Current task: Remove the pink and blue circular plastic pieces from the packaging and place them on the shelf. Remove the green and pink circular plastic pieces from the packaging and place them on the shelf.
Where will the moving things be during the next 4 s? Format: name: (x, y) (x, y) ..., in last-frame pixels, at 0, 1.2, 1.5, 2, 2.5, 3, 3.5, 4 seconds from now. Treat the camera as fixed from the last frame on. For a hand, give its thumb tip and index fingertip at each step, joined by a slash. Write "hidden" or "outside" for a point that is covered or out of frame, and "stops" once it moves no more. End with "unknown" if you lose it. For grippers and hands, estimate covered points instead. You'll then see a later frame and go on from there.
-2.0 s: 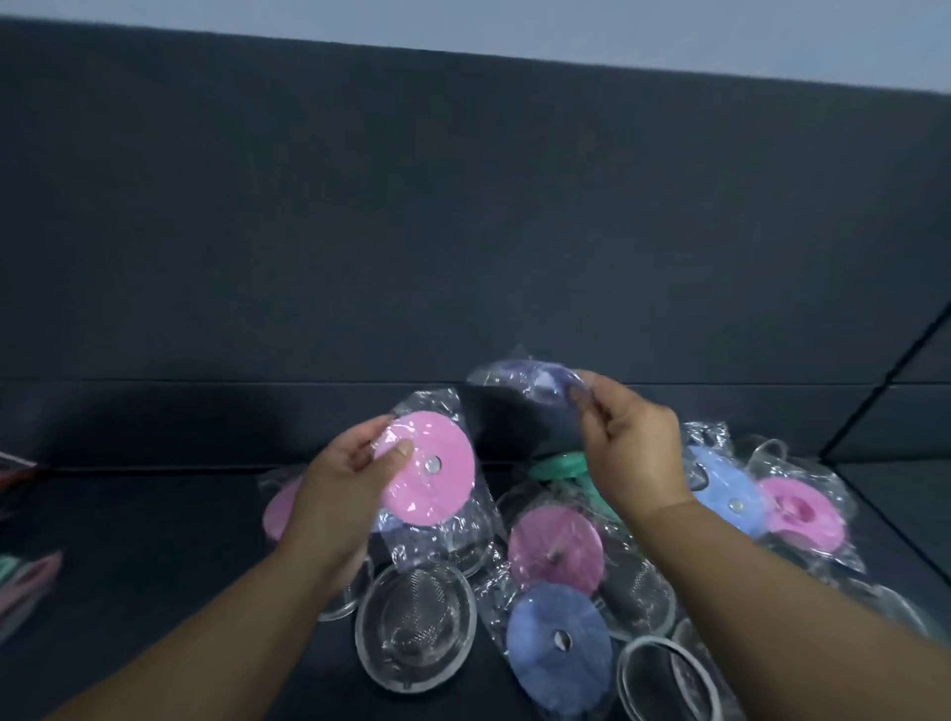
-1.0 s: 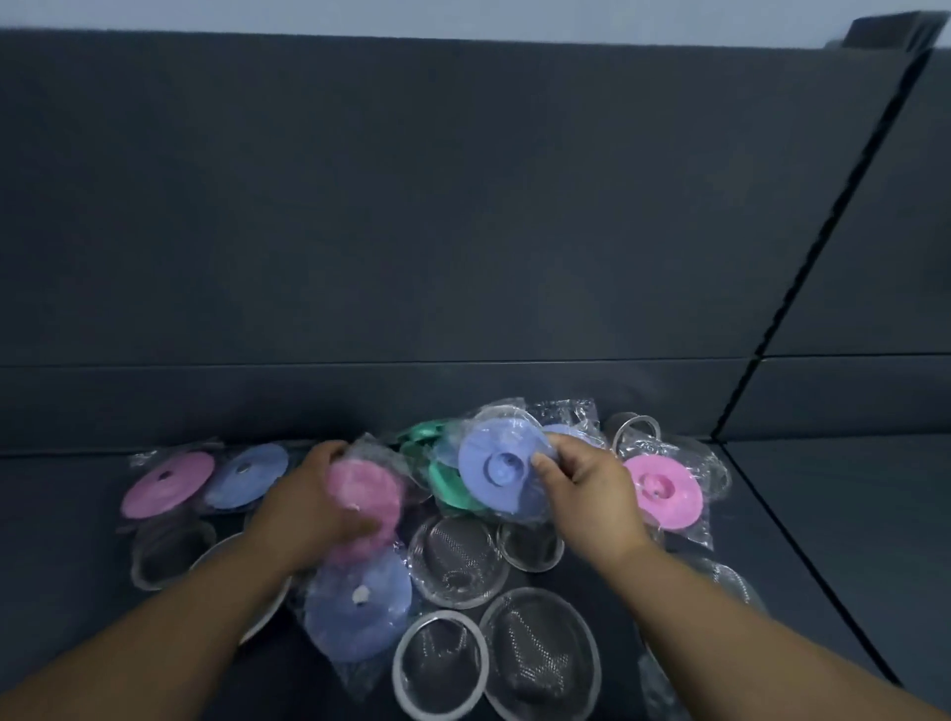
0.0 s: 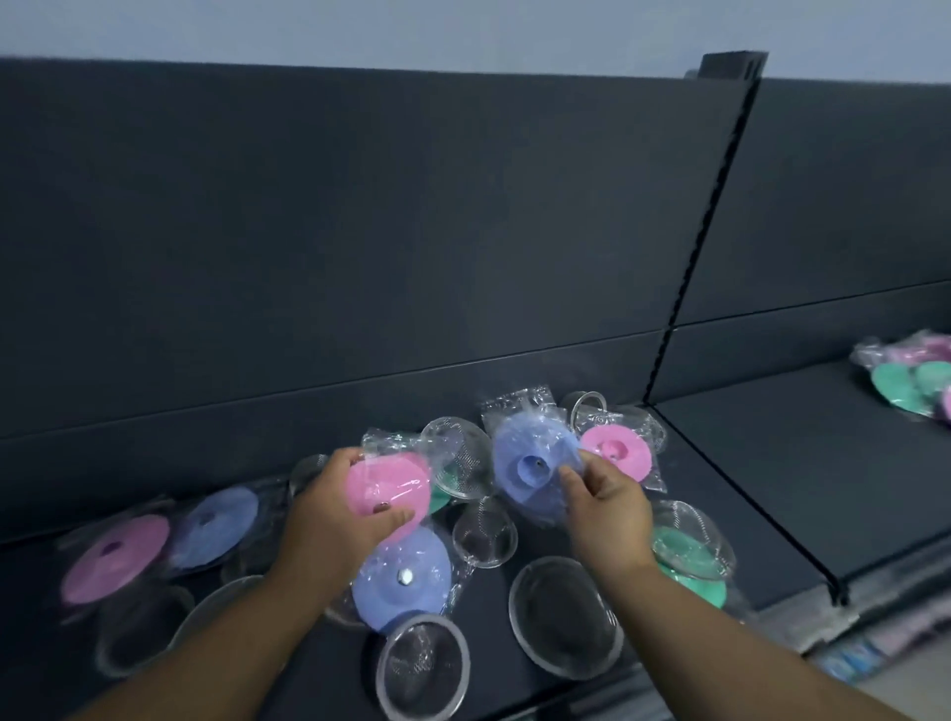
pink plastic disc in clear wrapper: (389, 489) outside outside outside (939, 370) stops
blue plastic disc in clear wrapper: (535, 465) outside outside outside outside outside hidden hidden
left hand: (410, 512)/(374, 460) outside outside outside outside outside (922, 608)/(825, 554) outside
right hand: (564, 469)/(563, 486) outside outside outside outside outside outside/(892, 471) (771, 601)/(716, 551)

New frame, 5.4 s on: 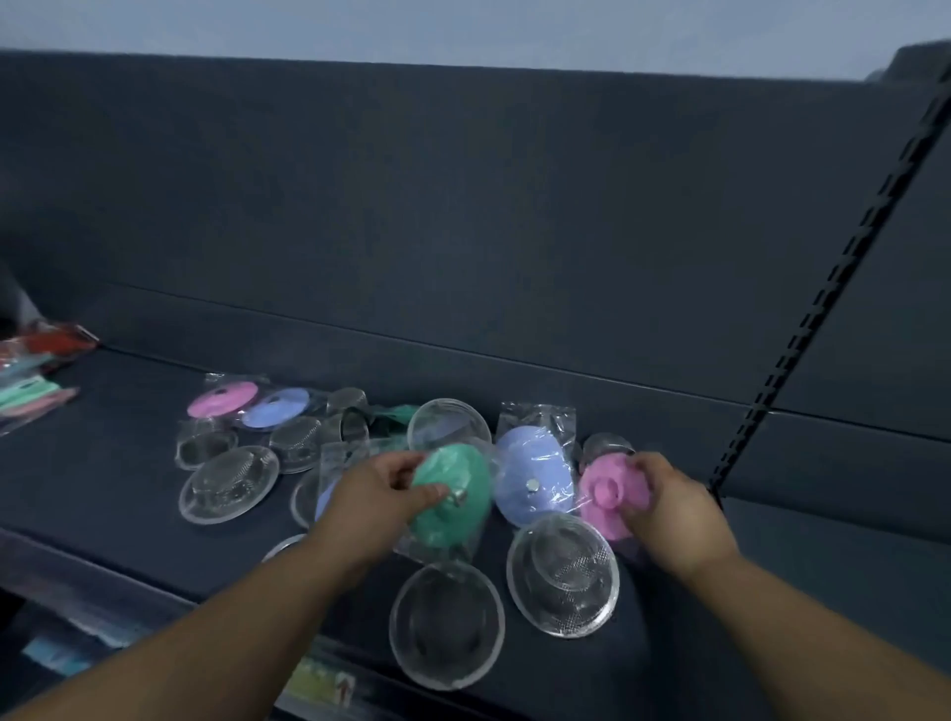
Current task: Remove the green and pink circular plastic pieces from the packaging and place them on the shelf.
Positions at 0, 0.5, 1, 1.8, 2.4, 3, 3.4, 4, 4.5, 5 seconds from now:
green plastic disc in clear wrapper: (452, 495) (376, 486) (399, 519) (397, 493) (377, 431) outside hidden outside outside outside
pink plastic disc in clear wrapper: (614, 495) (548, 449) (505, 493) (485, 472) (585, 470) hidden hidden hidden outside outside
blue plastic disc in clear wrapper: (330, 502) (330, 502) hidden hidden hidden hidden hidden hidden outside outside
left hand: (440, 495)/(433, 467) (375, 478)/(335, 454) (410, 518)/(352, 439) (406, 511)/(384, 441) (396, 453)/(359, 394) outside unknown
right hand: (617, 498)/(625, 464) (578, 426)/(570, 393) (481, 515)/(540, 426) (476, 466)/(502, 402) (572, 460)/(617, 422) unknown

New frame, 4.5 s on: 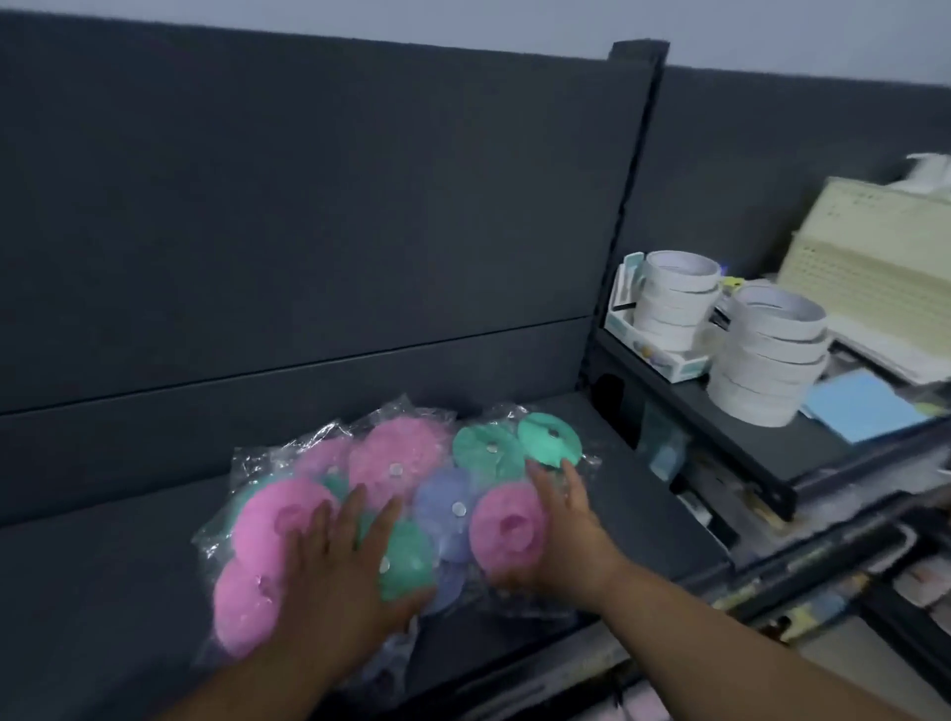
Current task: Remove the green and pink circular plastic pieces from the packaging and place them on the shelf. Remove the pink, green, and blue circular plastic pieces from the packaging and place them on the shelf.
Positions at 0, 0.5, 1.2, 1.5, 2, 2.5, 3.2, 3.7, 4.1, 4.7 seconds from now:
blue plastic disc in clear wrapper: (443, 586) (396, 646) hidden hidden hidden hidden hidden hidden hidden hidden
left hand: (430, 587)/(395, 508) (426, 588)/(388, 528) unknown
right hand: (486, 580)/(527, 458) (460, 545)/(487, 432) unknown

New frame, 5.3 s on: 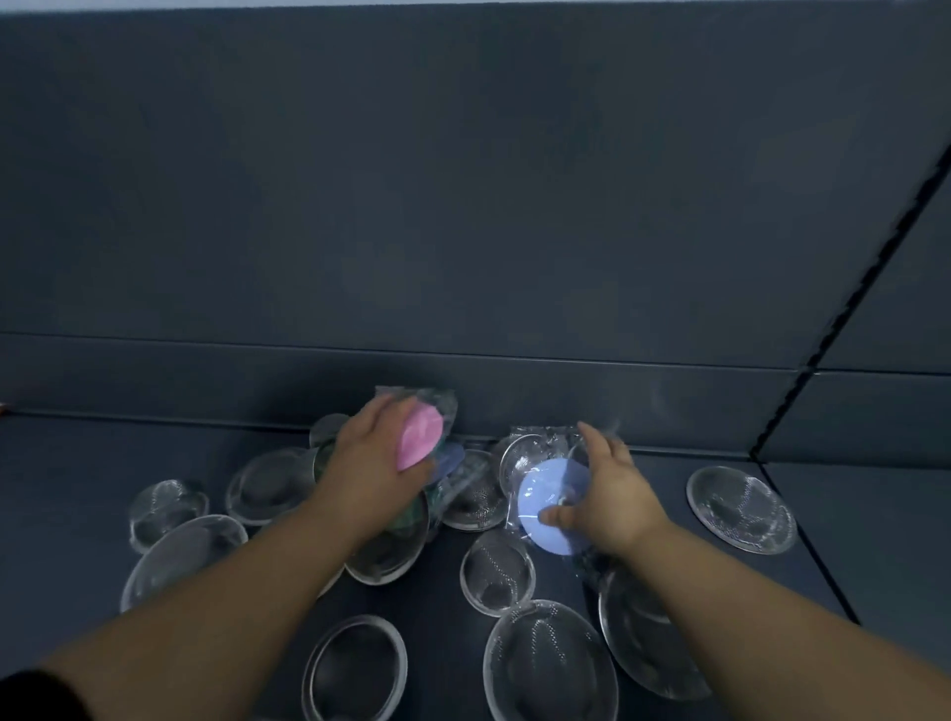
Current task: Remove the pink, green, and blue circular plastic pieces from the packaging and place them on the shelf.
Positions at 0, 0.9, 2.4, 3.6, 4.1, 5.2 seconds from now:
pink plastic disc in clear wrapper: (418, 436) (444, 445) (447, 429) (488, 409) outside outside
blue plastic disc in clear wrapper: (559, 502) (550, 488) (539, 468) (624, 481) outside outside
blue plastic disc in clear wrapper: (553, 517) (546, 509) (529, 489) (607, 492) outside outside
bunch of wrapped green and blue discs: (423, 483) (396, 450) (475, 446) (524, 414) outside outside
left hand: (445, 459)/(418, 399) (428, 481)/(464, 409) (457, 475)/(471, 391) (491, 463)/(500, 364) outside outside
right hand: (540, 514)/(581, 419) (523, 505)/(577, 418) (493, 469)/(538, 411) (598, 479)/(653, 430) outside outside

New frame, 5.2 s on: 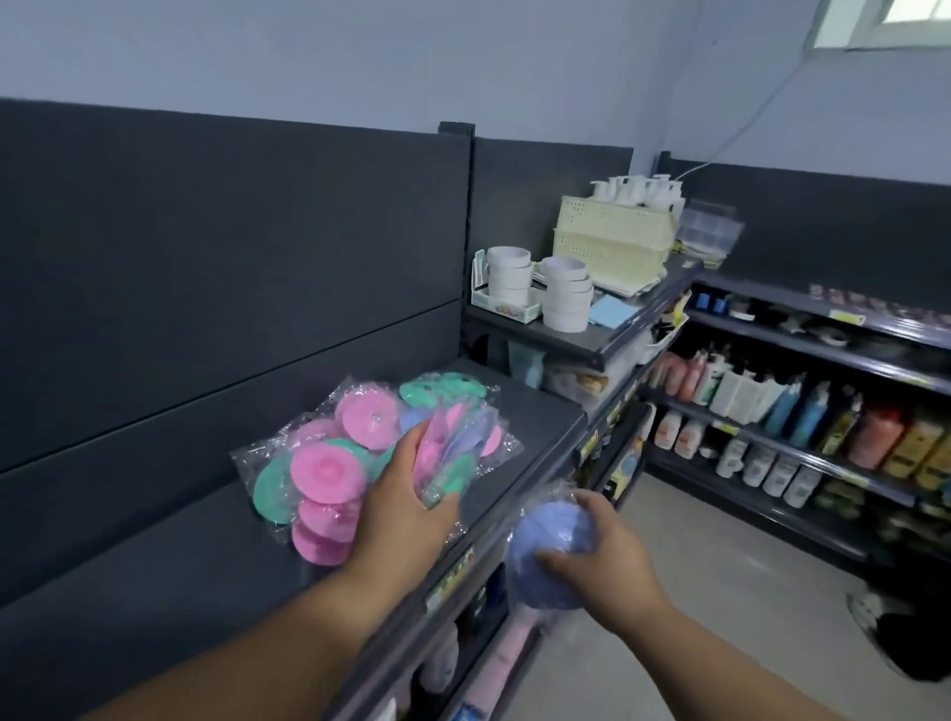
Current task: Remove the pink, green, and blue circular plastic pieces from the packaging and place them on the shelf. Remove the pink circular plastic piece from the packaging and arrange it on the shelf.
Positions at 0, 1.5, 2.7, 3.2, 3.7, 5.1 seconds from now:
pink plastic disc in clear wrapper: (431, 446) (313, 462) (315, 451) (316, 437) (329, 459) outside
blue plastic disc in clear wrapper: (550, 553) (416, 408) (439, 406) stops
blue plastic disc in clear wrapper: (544, 568) (476, 400) stops
bunch of wrapped green and blue discs: (462, 449) (368, 438) stops
pink plastic disc in clear wrapper: (370, 416) (370, 416) (368, 399) (378, 353) (409, 410) (25, 709)
left hand: (457, 490)/(438, 411) (393, 453)/(323, 433) (336, 433)/(267, 409) (334, 417)/(311, 408) (327, 434)/(296, 422) outside
right hand: (533, 555)/(561, 496) (429, 428)/(408, 392) (376, 391)/(372, 387) (399, 320)/(396, 321) (398, 393)/(391, 378) (22, 720)/(48, 627)

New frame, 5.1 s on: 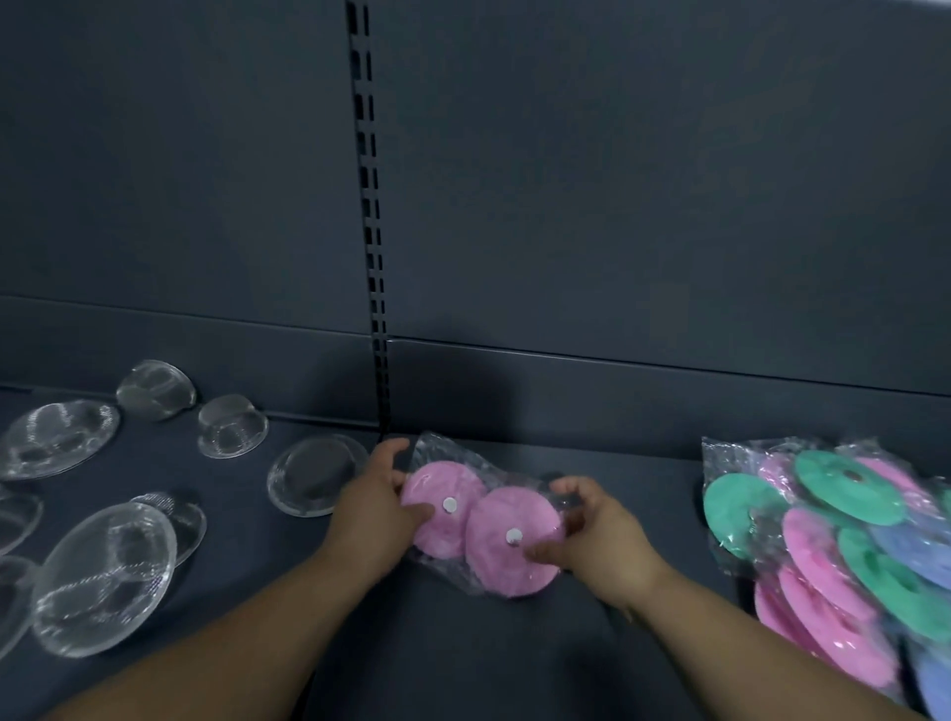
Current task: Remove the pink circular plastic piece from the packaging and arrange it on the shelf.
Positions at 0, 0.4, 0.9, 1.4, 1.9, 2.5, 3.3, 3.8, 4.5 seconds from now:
pink plastic disc in clear wrapper: (826, 562) (826, 562) (826, 562) (826, 562) (826, 562) (829, 552) (833, 538) (893, 445) (582, 509)
pink plastic disc in clear wrapper: (832, 621) (832, 621) (832, 621) (832, 621) (832, 621) (826, 602) (817, 577) (782, 527) (451, 507)
pink plastic disc in clear wrapper: (444, 508) (447, 461) (442, 456) (455, 449) stops
pink plastic disc in clear wrapper: (514, 540) (469, 520) (449, 518) (450, 509) (449, 499) (441, 500) (441, 500) (441, 500) hidden
left hand: (434, 506)/(408, 434) (413, 444)/(409, 422) (444, 501)/(435, 444) (454, 502)/(450, 437) (456, 501)/(446, 464) (658, 545)/(637, 500) (792, 547)/(742, 486) (752, 538)/(743, 480) (409, 486)/(411, 504)
right hand: (522, 556)/(546, 493) (498, 513)/(511, 452) (477, 503)/(487, 462) (478, 500)/(475, 460) (465, 499)/(479, 456) (742, 511)/(750, 471) (857, 555)/(815, 464) (892, 454)/(926, 457) (574, 504)/(574, 489)

